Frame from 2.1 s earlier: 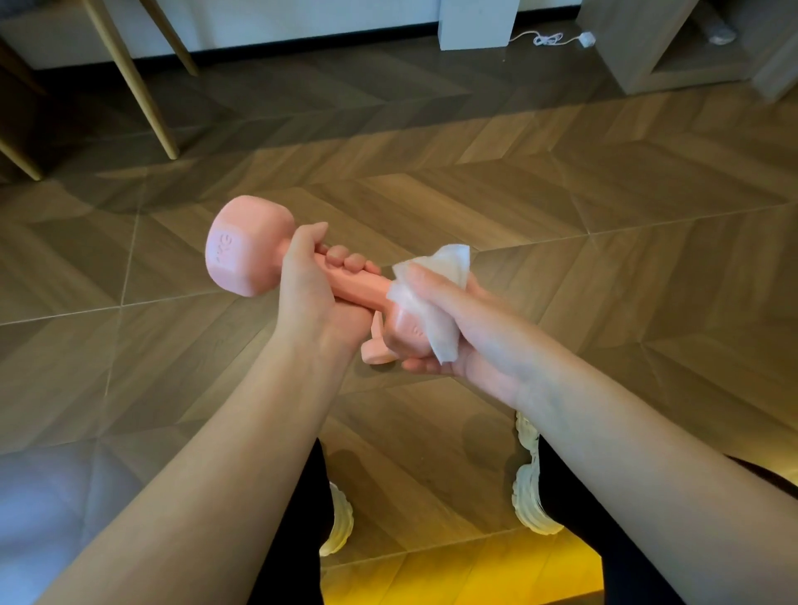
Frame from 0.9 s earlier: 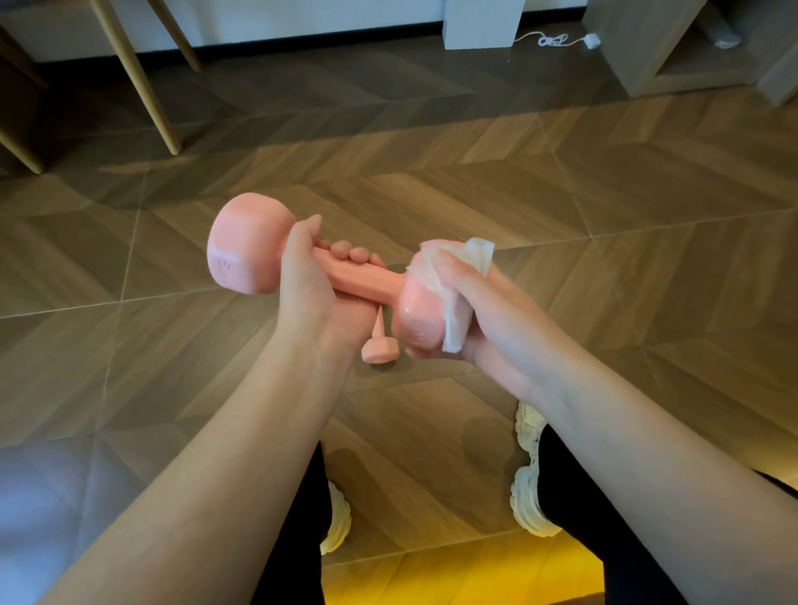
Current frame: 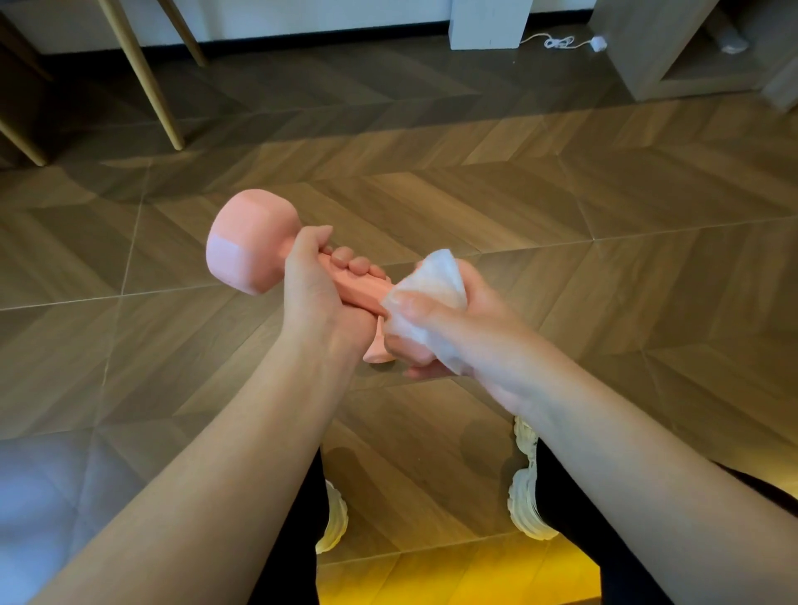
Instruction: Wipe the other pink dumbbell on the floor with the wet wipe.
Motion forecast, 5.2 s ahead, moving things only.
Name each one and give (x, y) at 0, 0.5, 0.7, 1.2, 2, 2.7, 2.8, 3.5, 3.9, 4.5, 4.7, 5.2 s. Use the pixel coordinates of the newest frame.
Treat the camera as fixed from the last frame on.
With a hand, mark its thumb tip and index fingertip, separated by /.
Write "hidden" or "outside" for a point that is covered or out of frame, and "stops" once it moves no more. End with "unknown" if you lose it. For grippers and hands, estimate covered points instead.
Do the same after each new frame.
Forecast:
pink dumbbell: (339, 281) (340, 277) (341, 275) (337, 272) (330, 273) (327, 274) (327, 272) (332, 272) stops
white wet wipe: (430, 303) (430, 300) (451, 291) (443, 305) (430, 310) (445, 313) (425, 310) (455, 294) (440, 295) (461, 292) (448, 316) (437, 318)
left hand: (342, 229)/(329, 254) (338, 227)/(332, 248) (334, 219)/(327, 249) (335, 218)/(325, 247) (329, 215)/(320, 246) (327, 220)/(314, 247) (331, 220)/(318, 248) (332, 218)/(325, 247) (344, 215)/(333, 246) (336, 210)/(327, 241) (340, 213)/(333, 237) (338, 215)/(328, 245)
right hand: (391, 305)/(401, 278) (395, 298)/(401, 275) (415, 271)/(410, 268) (415, 270)/(396, 273) (392, 298)/(406, 255) (407, 298)/(395, 274) (388, 299)/(394, 272) (423, 264)/(409, 260) (398, 272)/(397, 274) (417, 264)/(394, 281) (406, 314)/(403, 271) (406, 315)/(407, 258)

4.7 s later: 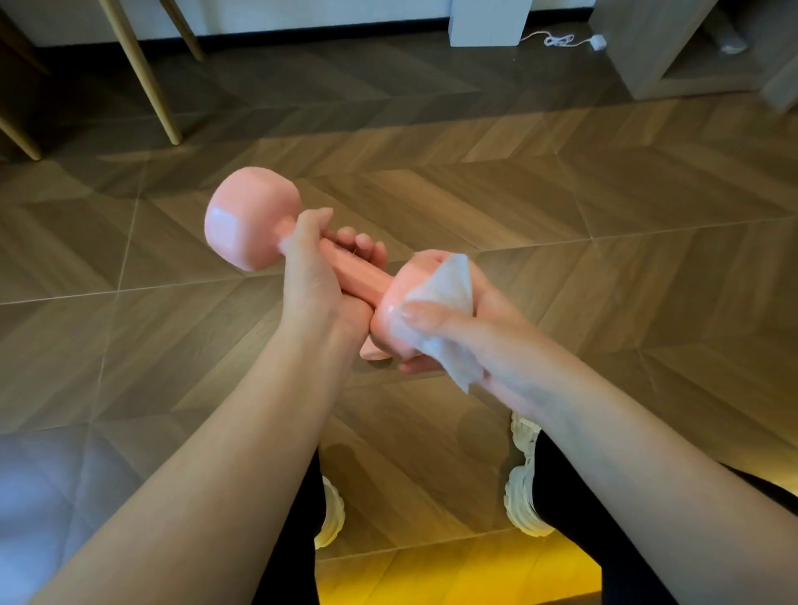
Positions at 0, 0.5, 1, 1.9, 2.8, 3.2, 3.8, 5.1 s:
pink dumbbell: (335, 262) (331, 262) (345, 266) (347, 263) (351, 259) (344, 267) (369, 273) (372, 277)
white wet wipe: (446, 312) (436, 314) (449, 303) (453, 297) (448, 314) (439, 335) (446, 345) (417, 324)
left hand: (339, 209)/(332, 233) (337, 211)/(327, 240) (355, 211)/(341, 236) (352, 201)/(344, 232) (368, 206)/(351, 234) (362, 216)/(343, 238) (396, 231)/(376, 250) (403, 234)/(373, 261)
right hand: (405, 310)/(402, 267) (404, 311)/(406, 254) (412, 274)/(415, 268) (428, 261)/(405, 270) (422, 264)/(421, 274) (449, 316)/(411, 289) (425, 370)/(420, 324) (413, 387)/(411, 335)

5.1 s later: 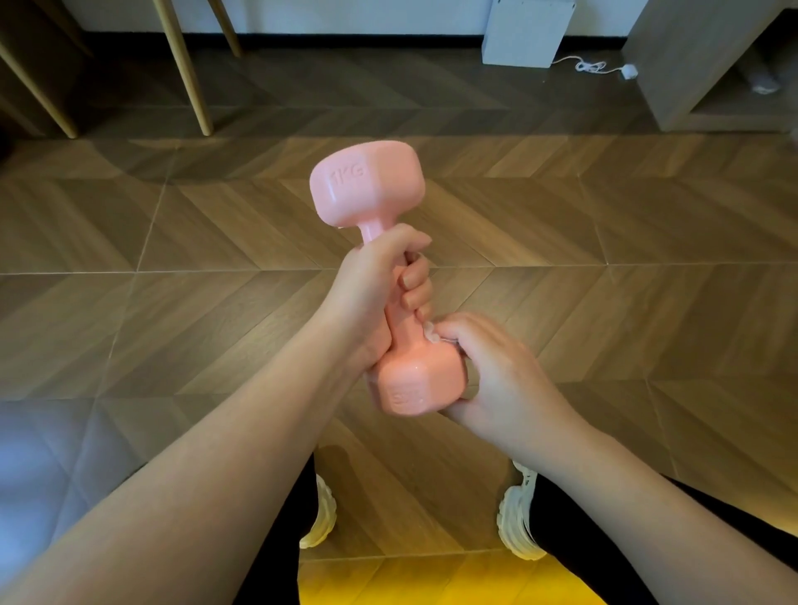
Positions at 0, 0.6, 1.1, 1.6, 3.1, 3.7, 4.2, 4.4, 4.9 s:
pink dumbbell: (394, 282) (394, 279) (397, 278) (395, 280) (417, 280) (398, 278) (401, 274) (398, 280) (394, 286)
white wet wipe: (433, 332) (451, 345) (433, 329) (431, 330) (447, 335) (445, 336) (449, 338) (435, 327) (428, 335)
left hand: (428, 243)/(398, 267) (425, 231)/(402, 250) (427, 231)/(403, 249) (426, 223)/(405, 252) (456, 235)/(429, 254) (436, 240)/(416, 249) (432, 233)/(416, 248) (430, 234)/(411, 255) (428, 244)/(411, 261)
right hand: (423, 394)/(425, 343) (423, 384)/(436, 339) (426, 394)/(427, 338) (434, 389)/(436, 341) (429, 397)/(438, 355) (431, 384)/(434, 333) (422, 378)/(442, 340) (429, 393)/(425, 338) (431, 400)/(424, 347)

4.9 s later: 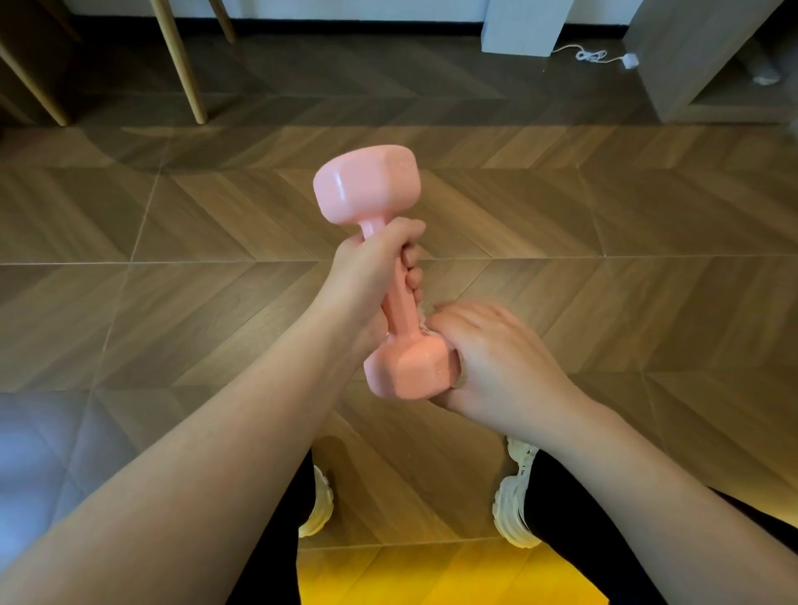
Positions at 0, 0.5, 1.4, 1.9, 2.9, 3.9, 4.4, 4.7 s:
pink dumbbell: (390, 276) (390, 267) (391, 280) (398, 283) (397, 275) (396, 321) (392, 325) (392, 331)
white wet wipe: (425, 326) (449, 329) (440, 331) (431, 325) (452, 329) (495, 242) (486, 245) (484, 258)
left hand: (425, 233)/(407, 250) (419, 232)/(401, 244) (423, 226)/(399, 249) (431, 244)/(414, 257) (430, 222)/(409, 243) (475, 308)/(441, 284) (474, 316)/(440, 298) (471, 311)/(441, 302)
right hand: (427, 390)/(421, 337) (428, 372)/(441, 328) (421, 387)/(432, 344) (421, 392)/(428, 343) (414, 382)/(447, 338) (508, 266)/(469, 262) (509, 275)/(469, 282) (505, 279)/(464, 276)

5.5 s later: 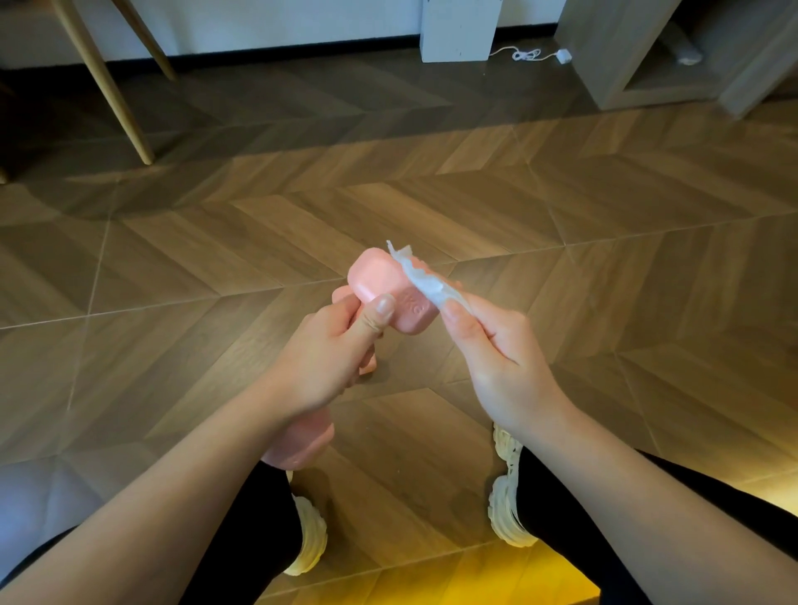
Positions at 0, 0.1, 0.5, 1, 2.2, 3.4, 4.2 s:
pink dumbbell: (344, 363) (346, 360) (349, 349) (342, 351) (348, 365) (336, 354) (302, 284)
white wet wipe: (425, 278) (430, 265) (442, 261) (430, 254) (425, 283) (452, 332) hidden
left hand: (390, 295)/(371, 340) (389, 292)/(370, 335) (392, 284)/(371, 329) (407, 324)/(385, 334) (398, 296)/(380, 340) (419, 401)/(383, 345) (308, 221)/(308, 250)
right hand: (446, 300)/(409, 294) (450, 294)/(410, 302) (458, 284)/(418, 288) (459, 281)/(425, 308) (453, 308)/(424, 329) (400, 361)/(397, 342) (386, 306)/(381, 301)

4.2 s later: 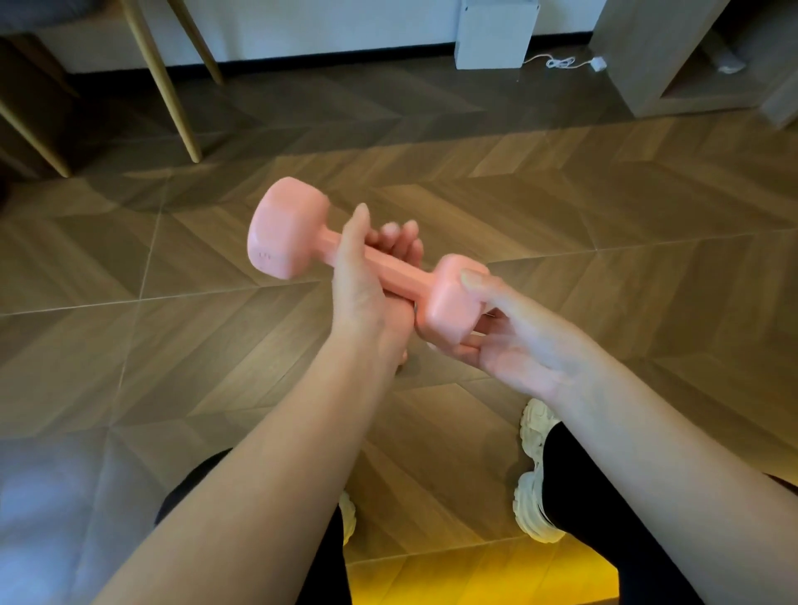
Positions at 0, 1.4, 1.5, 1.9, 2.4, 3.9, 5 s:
white wet wipe: hidden (446, 295) (451, 285) (450, 279) (461, 288) (467, 301) (467, 301)
left hand: (377, 206)/(379, 232) (377, 216)/(362, 247) (379, 214)/(363, 242) (374, 215)/(357, 242) (378, 216)/(361, 242) (388, 208)/(381, 237) (374, 215)/(365, 245)
right hand: (450, 284)/(437, 284) (426, 289)/(418, 277) (443, 265)/(416, 278) (445, 260)/(415, 273) (449, 271)/(415, 278) (451, 284)/(415, 297) (440, 290)/(411, 292)

